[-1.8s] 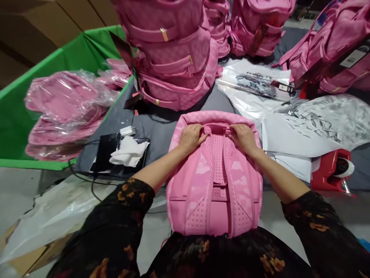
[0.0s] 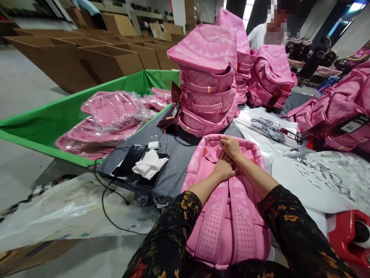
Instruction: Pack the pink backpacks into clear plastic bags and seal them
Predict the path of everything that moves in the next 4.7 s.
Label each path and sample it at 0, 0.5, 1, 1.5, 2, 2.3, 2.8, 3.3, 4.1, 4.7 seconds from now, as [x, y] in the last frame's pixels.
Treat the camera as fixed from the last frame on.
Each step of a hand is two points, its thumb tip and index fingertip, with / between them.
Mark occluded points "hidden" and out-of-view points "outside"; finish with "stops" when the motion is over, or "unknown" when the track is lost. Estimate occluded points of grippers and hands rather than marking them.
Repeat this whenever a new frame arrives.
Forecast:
pink backpack: [227, 201] [217, 199] [219, 192] [220, 191] [223, 185] [222, 179] [224, 177] [223, 183] [222, 198] [222, 194]
left hand: [239, 169]/[237, 160] [231, 164]/[233, 160] [230, 163]/[234, 156] [230, 162]/[234, 155] [232, 159]/[234, 153] [234, 203]/[233, 201] [227, 208]/[225, 206] [226, 194]/[229, 180] [241, 175]/[242, 162] [239, 175]/[242, 162]

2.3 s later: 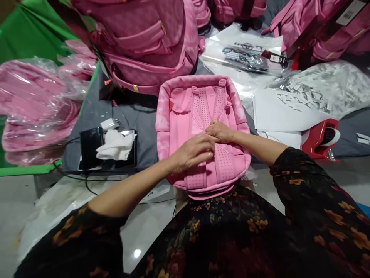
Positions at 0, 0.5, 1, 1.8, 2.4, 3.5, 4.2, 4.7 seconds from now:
pink backpack: [203, 133] [200, 138] [199, 143] [212, 145] [211, 138] [213, 179] stops
clear plastic bag: [243, 58] [243, 58] [243, 58] [244, 57] [244, 59] [225, 116] [216, 121] [230, 56]
left hand: [213, 151]/[215, 150] [213, 156]/[213, 156] [211, 145]/[211, 132] [223, 124]/[221, 109] [221, 124]/[221, 109] [203, 143]/[200, 147] [158, 128]/[159, 121] [157, 40]/[168, 46]
right hand: [204, 137]/[210, 141] [204, 170]/[203, 169] [206, 154]/[205, 153] [239, 77]/[239, 74] [258, 55]/[254, 61] [266, 85]/[264, 101] [273, 150]/[275, 149] [337, 28]/[318, 62]

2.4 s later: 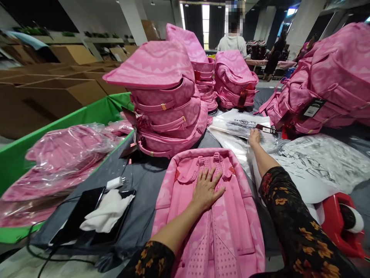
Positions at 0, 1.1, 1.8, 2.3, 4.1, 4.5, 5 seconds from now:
pink backpack: [208, 215] outside outside outside outside outside [224, 177]
clear plastic bag: [240, 130] [224, 185] [215, 190] [227, 138] [214, 246] [214, 258] [220, 179]
left hand: [222, 187]/[222, 172] [199, 219]/[195, 225] [155, 200]/[160, 189] [175, 133]/[182, 136] outside unknown
right hand: [250, 129]/[248, 132] [258, 162]/[260, 174] [284, 232]/[287, 230] [300, 131]/[296, 149] outside outside [261, 196]/[258, 195]

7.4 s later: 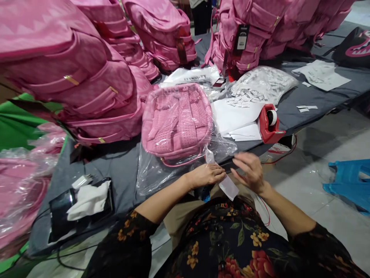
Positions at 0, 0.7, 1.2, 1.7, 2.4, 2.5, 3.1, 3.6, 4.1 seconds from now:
clear plastic bag: [178, 135] [183, 132] [185, 138] [185, 138] [182, 146] [184, 144] stops
right hand: [229, 172]/[227, 166] [239, 144]/[233, 138] [236, 163]/[239, 162] [241, 158]/[250, 154] [251, 166]/[254, 162] [253, 160]/[251, 158] [234, 147]/[241, 153] [246, 158]/[250, 153] [243, 154]/[245, 152]

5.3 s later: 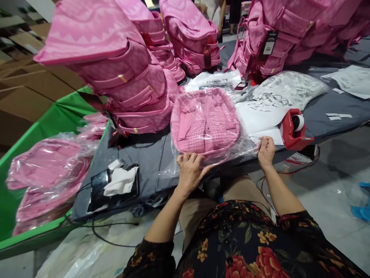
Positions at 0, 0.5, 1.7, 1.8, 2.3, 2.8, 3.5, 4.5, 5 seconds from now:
clear plastic bag: [207, 131] [209, 131] [205, 125] [206, 124] [205, 125] [203, 124] [205, 124] stops
strip of clear tape: hidden hidden [301, 129] [309, 139] [304, 137] [298, 147] [218, 133] hidden hidden
left hand: [210, 162]/[205, 159] [204, 157]/[206, 156] [208, 141]/[204, 149] [208, 141]/[204, 149] [208, 141]/[204, 148] [207, 142]/[203, 150] [207, 140]/[205, 148] [190, 147]/[189, 150] [191, 144]/[187, 148]
right hand: [265, 136]/[260, 141] [271, 138]/[264, 143] [298, 131]/[299, 134] [310, 133]/[313, 137] [304, 133]/[309, 137] [293, 145]/[301, 154] [219, 138]/[222, 133] [220, 149]/[225, 141] [257, 123]/[262, 126]

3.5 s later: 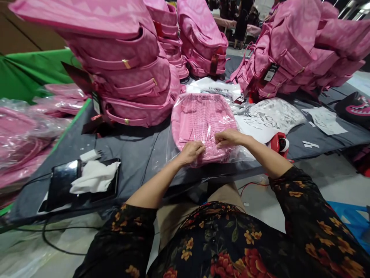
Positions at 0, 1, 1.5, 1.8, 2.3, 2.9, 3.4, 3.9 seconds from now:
strip of clear tape: hidden hidden hidden hidden [288, 160] [244, 154] [193, 138] [186, 145]
left hand: [204, 147]/[200, 154] [186, 151]/[183, 154] [187, 148]/[182, 152] [187, 148]/[181, 152] [186, 149]/[182, 153] [186, 148]/[182, 151] [185, 148]/[182, 152] [187, 146]/[182, 149]
right hand: [216, 147]/[218, 143] [214, 157]/[219, 150] [253, 141]/[256, 144] unknown

